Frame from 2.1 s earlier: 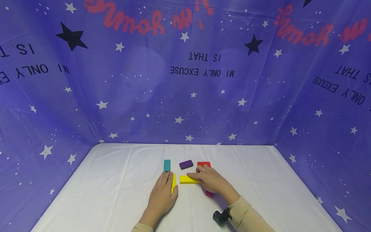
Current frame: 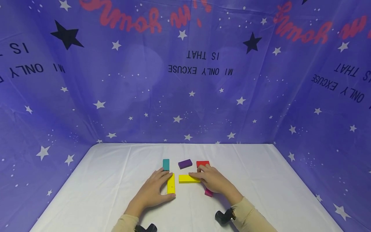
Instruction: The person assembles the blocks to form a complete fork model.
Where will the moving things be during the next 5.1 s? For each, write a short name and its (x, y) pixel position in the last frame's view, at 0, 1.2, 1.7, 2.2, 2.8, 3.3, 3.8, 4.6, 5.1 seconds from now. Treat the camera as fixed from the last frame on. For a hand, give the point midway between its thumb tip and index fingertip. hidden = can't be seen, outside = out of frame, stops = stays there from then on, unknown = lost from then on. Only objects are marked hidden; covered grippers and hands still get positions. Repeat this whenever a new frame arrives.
long yellow block: (171, 184) (171, 184) (171, 184) (171, 184) (170, 183) (176, 187) (184, 193) (190, 195) (190, 195)
left hand: (173, 185) (172, 186) (172, 187) (172, 187) (172, 186) (178, 190) (187, 196) (192, 198) (192, 197)

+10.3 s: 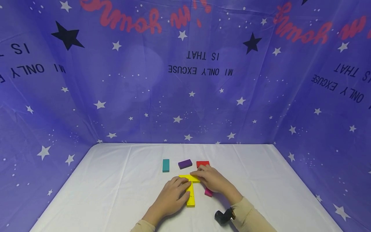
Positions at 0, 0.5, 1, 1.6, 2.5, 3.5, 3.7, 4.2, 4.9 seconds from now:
right hand: (193, 178) (195, 176) (201, 176) (206, 182) (207, 189) (206, 189) (207, 189) (207, 189) (204, 191)

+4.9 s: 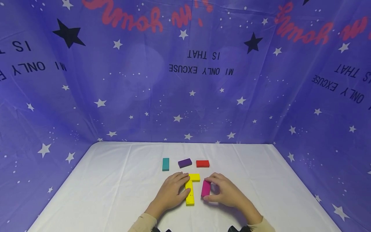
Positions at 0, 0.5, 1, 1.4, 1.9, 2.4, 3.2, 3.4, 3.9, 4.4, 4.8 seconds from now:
magenta block: (206, 189) (200, 196) (195, 204) (191, 209) (191, 212) (190, 215) stops
right hand: (203, 190) (197, 198) (192, 206) (187, 211) (186, 215) (186, 218) stops

